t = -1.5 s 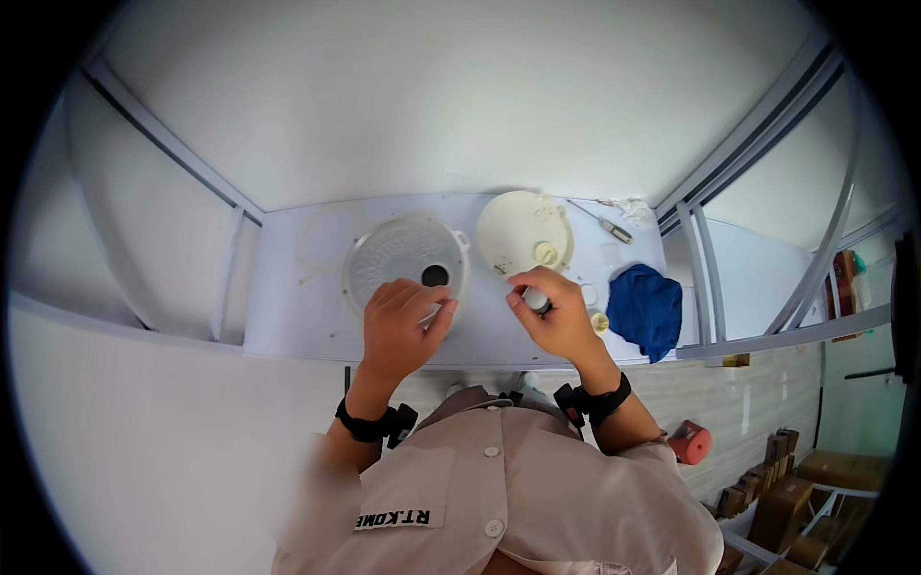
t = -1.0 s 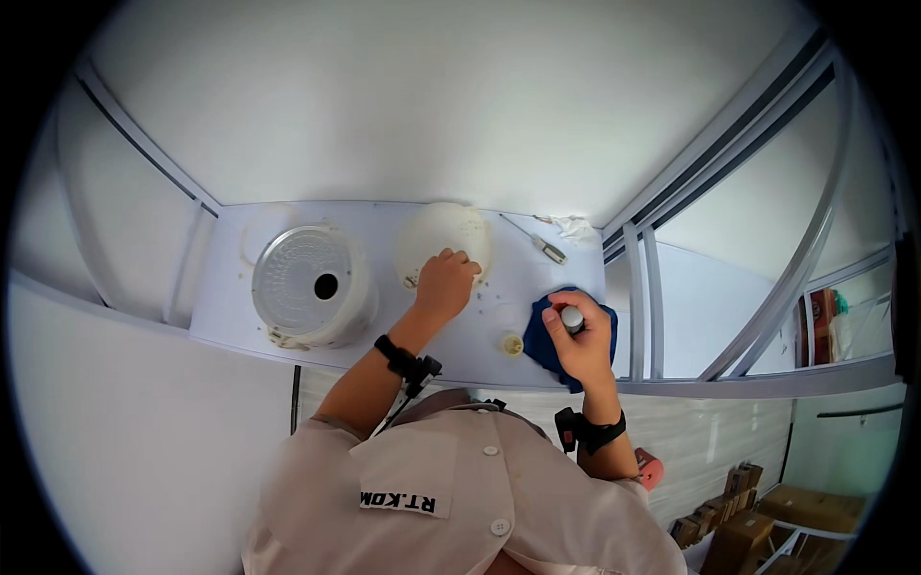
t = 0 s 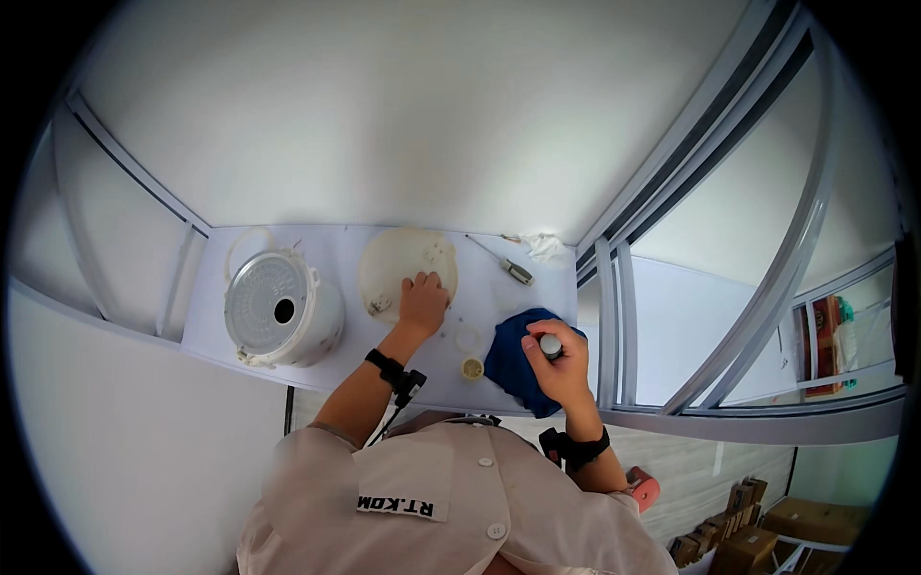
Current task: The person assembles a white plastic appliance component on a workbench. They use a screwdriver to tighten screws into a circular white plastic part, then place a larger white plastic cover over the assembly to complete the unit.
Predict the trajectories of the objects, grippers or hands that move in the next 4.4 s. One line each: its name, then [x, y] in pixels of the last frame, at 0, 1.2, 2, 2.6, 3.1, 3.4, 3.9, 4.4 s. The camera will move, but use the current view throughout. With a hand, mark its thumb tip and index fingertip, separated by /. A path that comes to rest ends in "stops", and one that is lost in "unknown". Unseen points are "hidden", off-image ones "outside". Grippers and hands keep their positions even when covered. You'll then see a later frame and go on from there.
large gray-handled screwdriver: [550, 345] [536, 305] [521, 304] [468, 321] [272, 338] [261, 328] [247, 327] [238, 327]
left hand: [437, 304]/[439, 309] [458, 316]/[461, 311] [428, 323]/[434, 316] [387, 347]/[391, 338] [298, 346]/[294, 333] stops
right hand: [524, 338]/[529, 329] [548, 315]/[586, 272] [546, 307]/[588, 263] [476, 330]/[541, 271] [284, 351]/[275, 298] [264, 339]/[258, 290] [251, 337]/[234, 288] [239, 335]/[223, 294]

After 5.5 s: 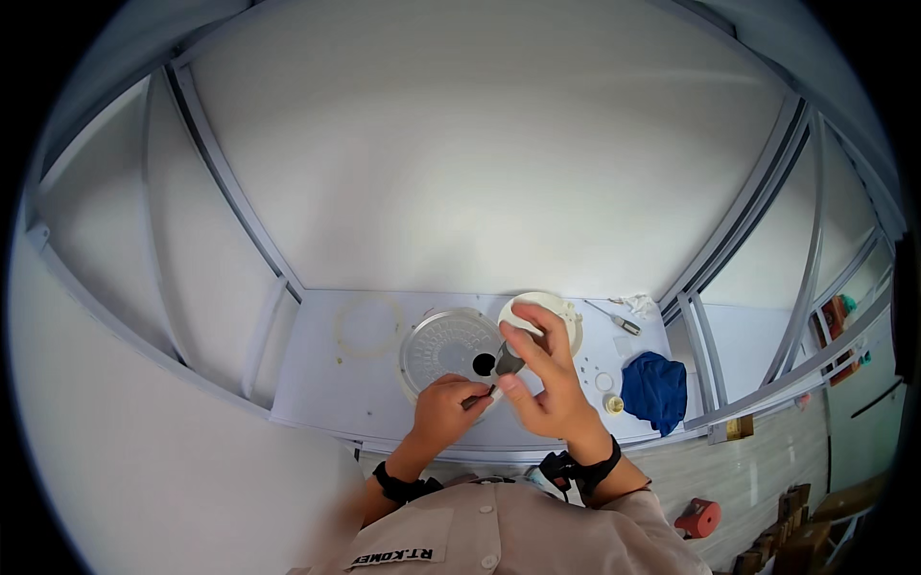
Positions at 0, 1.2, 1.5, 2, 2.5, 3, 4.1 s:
large gray-handled screwdriver: [507, 362] [509, 360] [500, 354] [498, 355] [489, 356] [493, 355] [508, 355]
right hand: [485, 378]/[495, 333] [499, 370]/[504, 320] [499, 367]/[498, 317] [496, 366]/[492, 323] [487, 369]/[479, 330] [478, 363]/[478, 329] [490, 370]/[512, 305]

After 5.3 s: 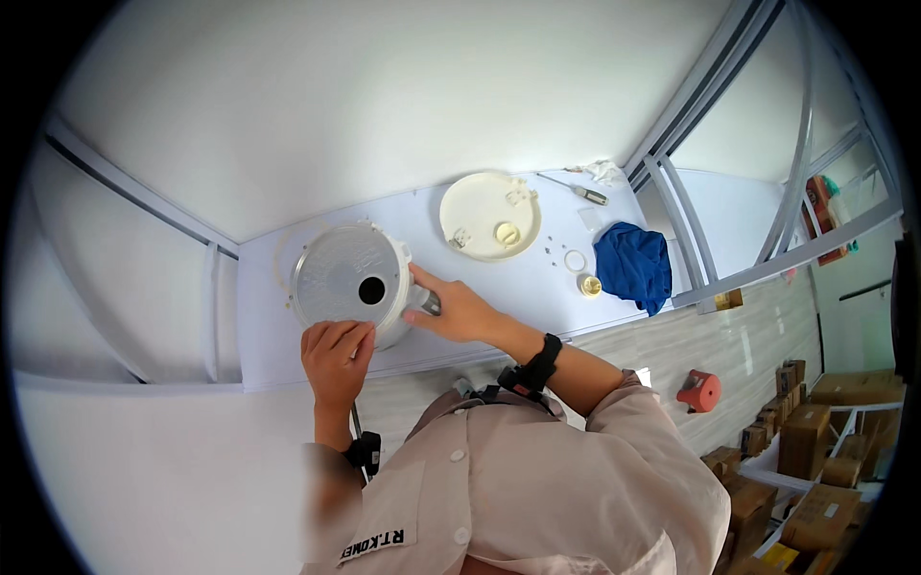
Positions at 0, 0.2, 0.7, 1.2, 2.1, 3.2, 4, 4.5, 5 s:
large gray-handled screwdriver: [427, 302] [411, 299] [465, 314] [493, 308] [510, 311] [521, 314] stops
small cream plastic valve cap: [590, 286] [590, 286] [590, 286] [590, 286] [590, 286] [558, 310] [570, 302] [592, 283] [583, 285]
left hand: [369, 332]/[367, 326] [354, 329]/[351, 323] [443, 343]/[446, 329] [463, 322]/[462, 299] [496, 329]/[494, 304] [561, 321]/[551, 297] [573, 318]/[563, 285] [596, 302]/[583, 260] [591, 299]/[570, 266]
right hand: [407, 318]/[413, 262] [397, 318]/[396, 265] [469, 326]/[443, 312] [471, 323]/[460, 310] [585, 302]/[591, 276] [566, 298]/[559, 276] [589, 279]/[589, 274] [606, 288]/[607, 281] [594, 297]/[594, 282]

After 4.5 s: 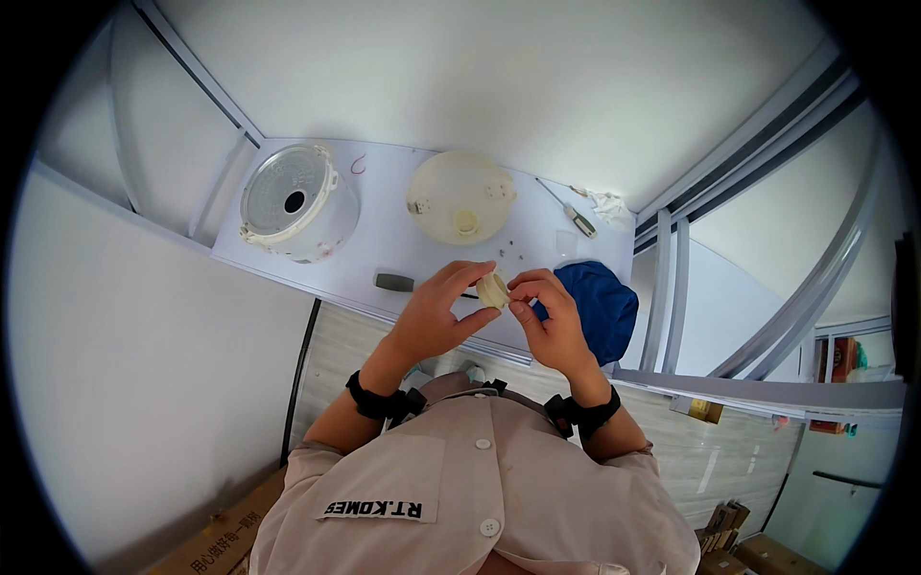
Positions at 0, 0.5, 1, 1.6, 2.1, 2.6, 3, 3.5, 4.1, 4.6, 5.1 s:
large round cream plastic cover: [460, 197] [460, 197] [460, 197] [460, 197] [460, 197] [460, 197] [460, 197] [460, 197] [462, 195] [447, 202] [431, 248]
small translucent sealing ring: hidden hidden hidden hidden hidden hidden hidden hidden [497, 287] [513, 285] [470, 286]
left hand: [493, 314]/[493, 262] [486, 306]/[476, 261] [482, 303]/[466, 271] [488, 302]/[474, 278] [488, 307]/[484, 273] [482, 306]/[482, 282] [483, 309]/[492, 274] [484, 295]/[486, 266] [452, 249]/[440, 231] [438, 241]/[427, 244] [422, 293]/[409, 294]
right hand: [511, 305]/[513, 297] [493, 308]/[498, 291] [497, 299]/[502, 285] [513, 294]/[515, 284] [512, 291]/[512, 279] [506, 300]/[504, 290] [503, 300]/[503, 289] [494, 304]/[491, 290] [512, 303]/[511, 294] [523, 310]/[524, 301] [486, 303]/[485, 294]

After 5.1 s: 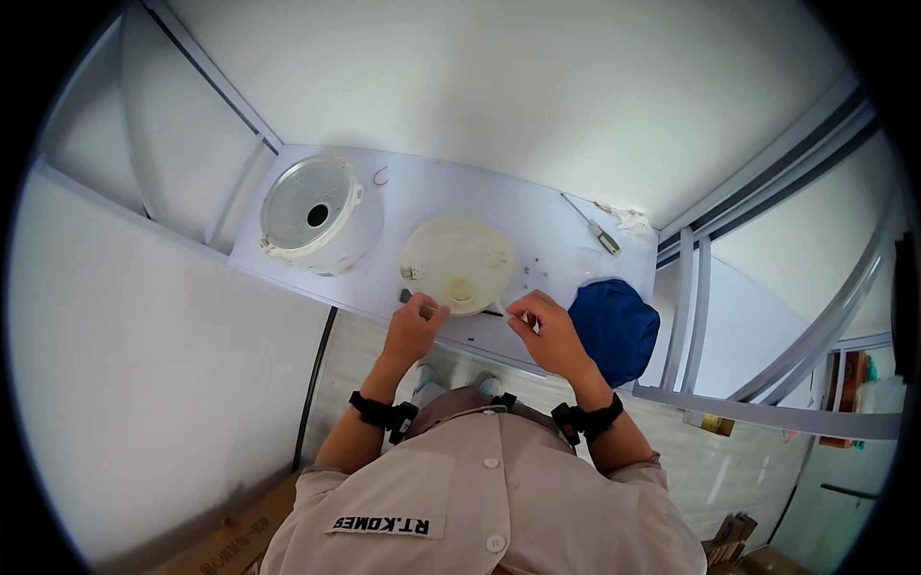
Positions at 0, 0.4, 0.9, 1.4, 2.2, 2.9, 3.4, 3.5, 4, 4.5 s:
small cream plastic valve cap: hidden hidden hidden hidden hidden hidden hidden [438, 295] [461, 301] [498, 304]
small translucent sealing ring: [498, 306] [457, 295] stops
left hand: [447, 309]/[433, 309] [443, 318]/[432, 315] [452, 291]/[445, 294] [454, 289]/[450, 290] [451, 292]/[447, 294] [448, 289]/[442, 287] [435, 292]/[443, 273] [436, 304]/[445, 278] [469, 311]/[454, 293] [456, 315]/[439, 302]
right hand: [512, 322]/[512, 314] [472, 310]/[469, 307] [471, 310]/[466, 307] [477, 298]/[475, 293] [474, 309]/[471, 291] [482, 302]/[485, 283] [536, 297]/[540, 287] [529, 305]/[531, 294] [484, 329]/[480, 298] [488, 322]/[495, 288]

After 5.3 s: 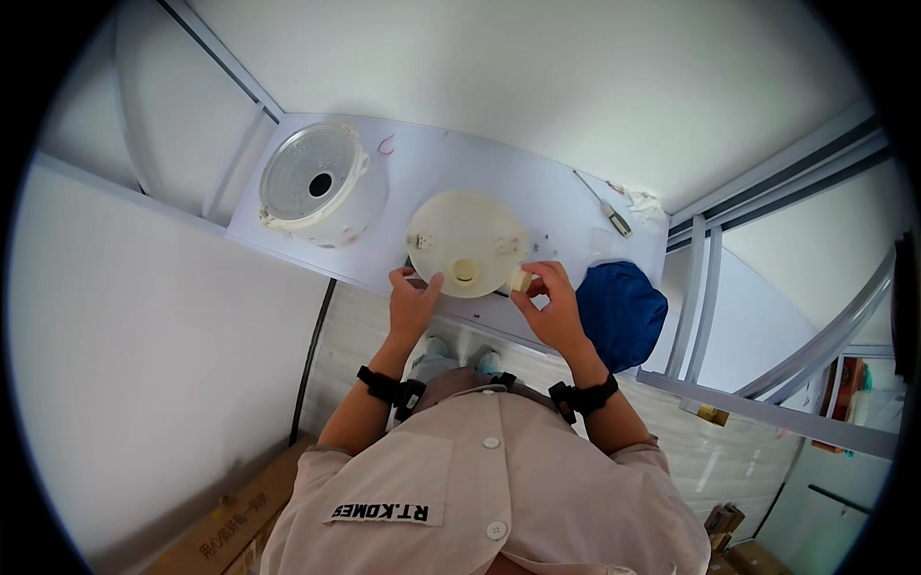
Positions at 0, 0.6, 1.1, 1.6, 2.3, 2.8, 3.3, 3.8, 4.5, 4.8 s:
small cream plastic valve cap: [520, 280] [509, 264] [507, 271] [504, 262] [493, 266] [488, 265] [476, 271] stops
left hand: [439, 276]/[407, 269] [427, 266]/[395, 227] [433, 264]/[424, 225] [437, 264]/[434, 233] stops
right hand: [514, 297]/[523, 269] [512, 276]/[512, 248] [509, 270]/[509, 255] [500, 273]/[505, 249] [492, 277]/[495, 257] [484, 279]/[489, 257] [476, 288]/[475, 261] [475, 286]/[475, 261] [472, 283]/[478, 265] [469, 281]/[484, 271]

